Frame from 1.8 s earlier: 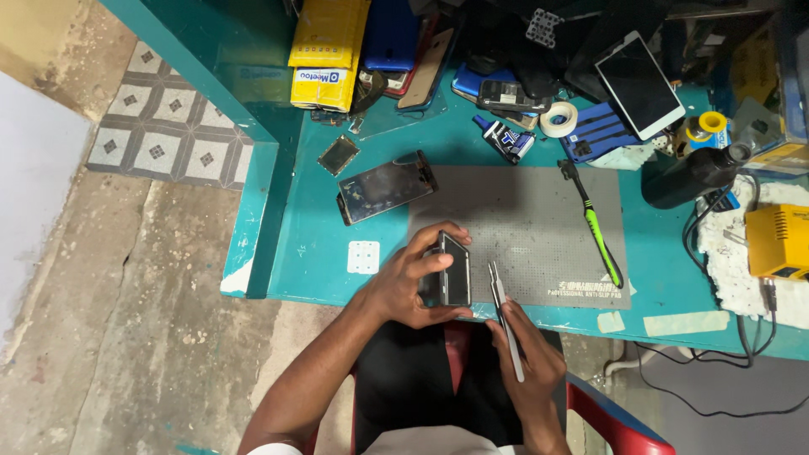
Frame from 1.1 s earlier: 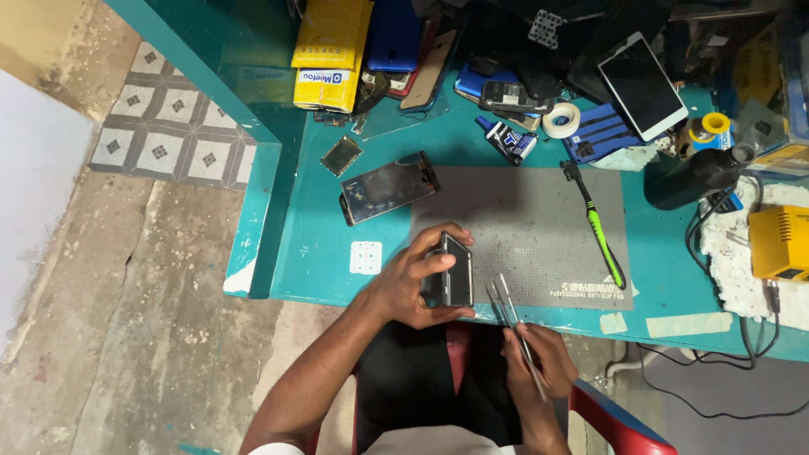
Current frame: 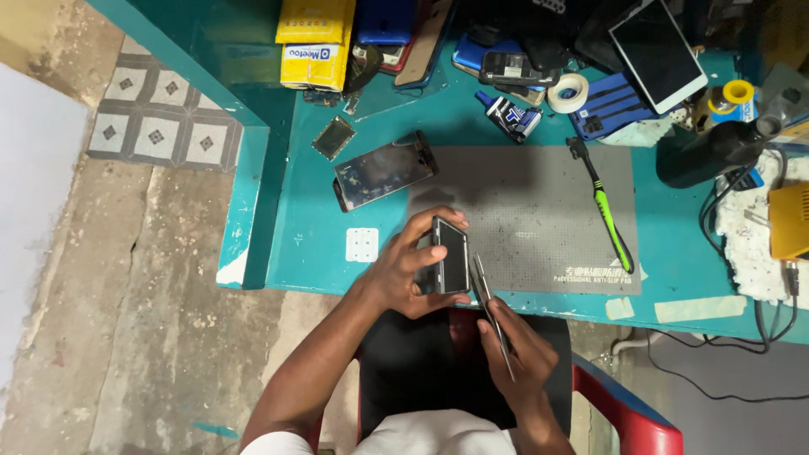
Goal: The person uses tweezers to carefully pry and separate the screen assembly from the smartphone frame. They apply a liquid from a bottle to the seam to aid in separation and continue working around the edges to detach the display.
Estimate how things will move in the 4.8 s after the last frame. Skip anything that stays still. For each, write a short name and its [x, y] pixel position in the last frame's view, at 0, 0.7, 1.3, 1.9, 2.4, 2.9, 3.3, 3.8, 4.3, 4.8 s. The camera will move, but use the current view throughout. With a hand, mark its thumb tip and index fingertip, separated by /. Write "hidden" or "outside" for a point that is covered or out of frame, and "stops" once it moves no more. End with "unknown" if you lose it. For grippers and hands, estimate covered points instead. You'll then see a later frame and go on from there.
metal tweezers: [492, 316] [492, 319] [485, 305] [488, 312] [489, 299] [497, 290] [498, 289] [498, 289] [500, 288] [514, 287]
right hand: [483, 319]/[496, 302] [487, 322]/[497, 305] [478, 308]/[487, 293] [479, 314]/[486, 296] [479, 299]/[488, 283] [486, 291]/[491, 273] [489, 291]/[493, 271] [490, 291]/[492, 271] [492, 289]/[494, 271] [506, 284]/[513, 264]

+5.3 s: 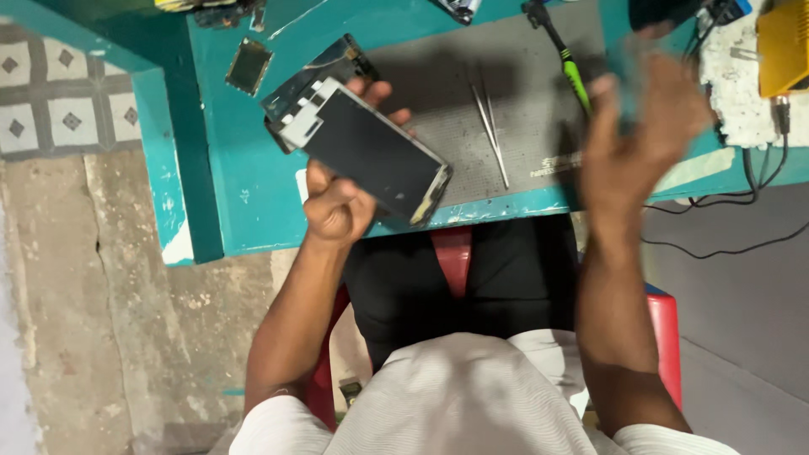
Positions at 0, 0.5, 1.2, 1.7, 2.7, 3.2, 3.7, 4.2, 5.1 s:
smartphone frame with black panel: [363, 149] [362, 157] [348, 152] [341, 151] [342, 165] [347, 168] [346, 166] [343, 163] [390, 211]
dark bottle with white and yellow label: [664, 13] [664, 13] [531, 102] [552, 85] stops
green and black toothbrush: [570, 73] [570, 73] [570, 73] [570, 73] [557, 207] [514, 212] [514, 209] [591, 215] [650, 102]
left hand: [354, 185]/[350, 88] [362, 203]/[351, 87] [350, 208]/[350, 86] [334, 209]/[340, 81] [334, 223]/[341, 90] [327, 212]/[360, 98] [327, 213]/[355, 99] [336, 218]/[351, 98] [396, 282]/[398, 163]
right hand: [605, 95]/[650, 44] [675, 40]/outside [504, 135]/[546, 84] [508, 117]/[569, 51] [547, 209]/[545, 191] [520, 225]/[492, 197] [519, 211]/[503, 188] [571, 213]/[572, 193] [468, 201]/[471, 182]

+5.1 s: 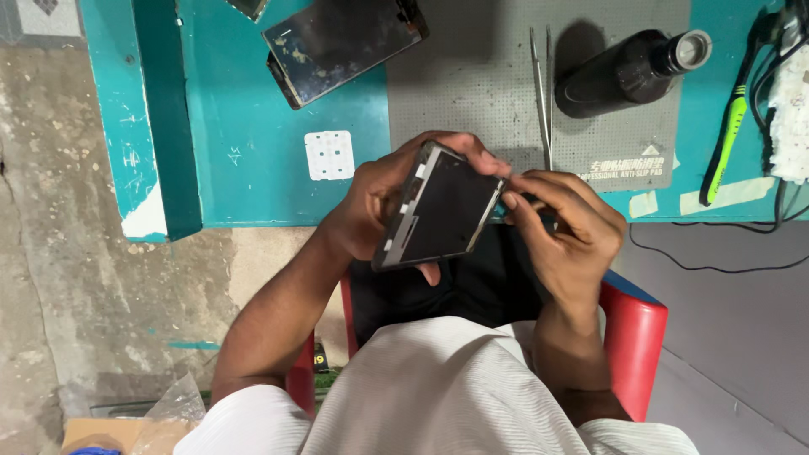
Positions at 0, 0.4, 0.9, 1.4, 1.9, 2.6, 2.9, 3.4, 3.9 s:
smartphone frame with black panel: [441, 206] [439, 219] [444, 217] [435, 210] [434, 205] [412, 188] [419, 213] stops
dark bottle with white and yellow label: [628, 75] [628, 75] [628, 75] [628, 75] [628, 75] [602, 108] [595, 112] [585, 110] [591, 111]
left hand: [435, 286]/[464, 151] [440, 286]/[465, 161] [440, 281]/[476, 169] [431, 284]/[454, 150] [441, 279]/[456, 149] [447, 260]/[392, 114] [457, 276]/[407, 140] [460, 278]/[403, 151] [458, 275]/[404, 146]
right hand: [508, 194]/[520, 174] [507, 185]/[516, 176] [507, 185]/[524, 188] [528, 194]/[534, 198] [532, 173]/[555, 150] [559, 106]/[639, 56] [559, 117]/[600, 88] [556, 111]/[578, 93] [556, 114]/[577, 97]

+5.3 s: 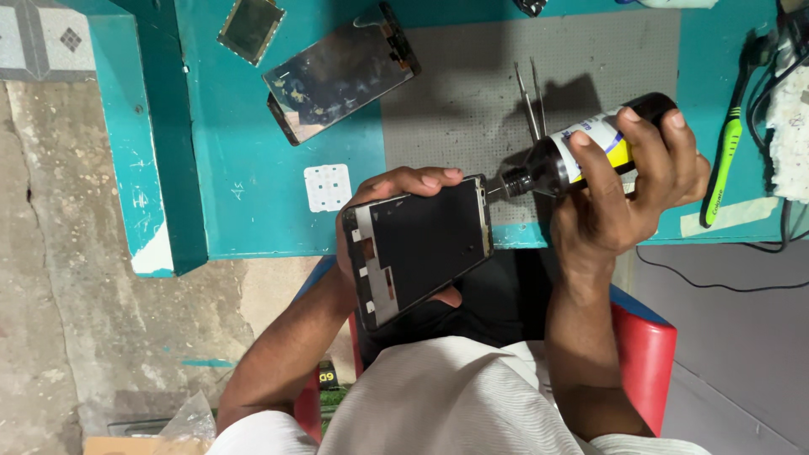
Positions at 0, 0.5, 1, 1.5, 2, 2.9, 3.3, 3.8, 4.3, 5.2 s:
smartphone frame with black panel: [418, 248] [413, 244] [409, 240] [402, 232] [393, 220] [424, 200] [420, 213] [418, 214] [414, 207] [414, 175]
metal tweezers: [532, 111] [532, 111] [532, 111] [532, 111] [532, 111] [532, 111] [532, 111] [553, 176] [542, 188] [462, 255]
dark bottle with white and yellow label: [592, 148] [588, 151] [586, 154] [583, 156] [583, 162] [675, 118] [657, 122] stops
left hand: [454, 305]/[390, 197] [452, 304]/[384, 192] [455, 294]/[371, 192] [453, 278]/[414, 176] [458, 261]/[376, 163] [467, 241]/[400, 155] [465, 247]/[398, 211] [461, 250]/[402, 210] [457, 244]/[397, 202] [448, 225]/[393, 159]
right hand: [570, 149]/[571, 140] [559, 153]/[564, 144] [559, 156]/[564, 151] [553, 160]/[563, 152] [550, 168]/[562, 159] [610, 121]/[749, 90] [521, 212]/[564, 186] [584, 241]/[604, 234] [548, 216]/[563, 189] [476, 259]/[485, 241]

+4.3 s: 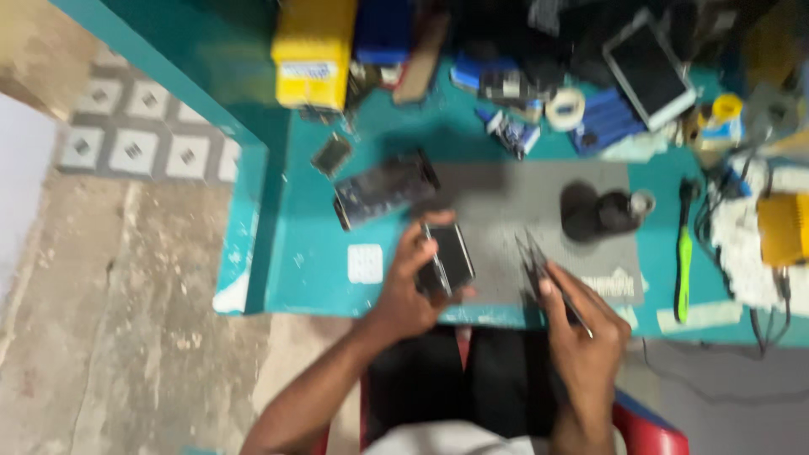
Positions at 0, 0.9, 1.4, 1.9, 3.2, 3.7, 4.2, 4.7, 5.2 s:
smartphone frame with black panel: [446, 258] [448, 239] [446, 242] [449, 241] [446, 241] [460, 239] [465, 238] [457, 242] [455, 242]
metal tweezers: [554, 283] [482, 345] [465, 335] [471, 328] [457, 298] [459, 316] [452, 335] [451, 322] [444, 271]
left hand: [477, 297]/[437, 244] [471, 286]/[436, 218] [467, 289]/[433, 222] [471, 290]/[438, 220] [467, 291]/[431, 219] [477, 289]/[463, 219] [477, 287]/[472, 217] [468, 291]/[454, 220] [467, 290]/[451, 219]
right hand: [547, 282]/[556, 262] [494, 322]/[501, 305] [483, 313]/[492, 294] [488, 302]/[495, 284] [479, 283]/[487, 266] [487, 300]/[493, 282] [484, 312]/[493, 295] [478, 304]/[488, 289] [481, 265]/[487, 249]

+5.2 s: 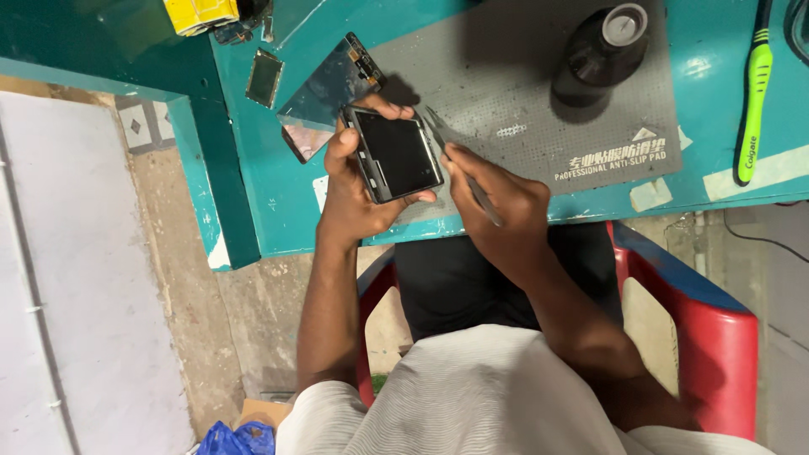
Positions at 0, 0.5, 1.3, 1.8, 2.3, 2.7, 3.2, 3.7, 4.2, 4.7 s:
smartphone frame with black panel: [393, 154] [390, 156] [390, 155] [387, 149] [386, 150] [377, 151] [372, 159] [373, 159] [373, 160] [380, 159]
metal tweezers: [461, 168] [463, 171] [469, 171] [495, 222] [476, 195] [493, 232] [511, 221] [499, 223] [509, 219] [516, 215]
left hand: [440, 203]/[355, 134] [442, 205]/[351, 136] [440, 206]/[349, 136] [436, 198]/[342, 133] [436, 200]/[350, 130] [432, 205]/[341, 136] [430, 211]/[334, 141] [431, 209]/[332, 141] [430, 211]/[331, 142] [435, 208]/[341, 141]
right hand: [452, 170]/[453, 147] [450, 172]/[453, 151] [454, 168]/[459, 148] [478, 215]/[479, 197] [463, 196]/[464, 168] [478, 232]/[480, 207] [496, 220]/[507, 186] [483, 226]/[487, 194] [498, 219]/[505, 180] [502, 215]/[509, 176]

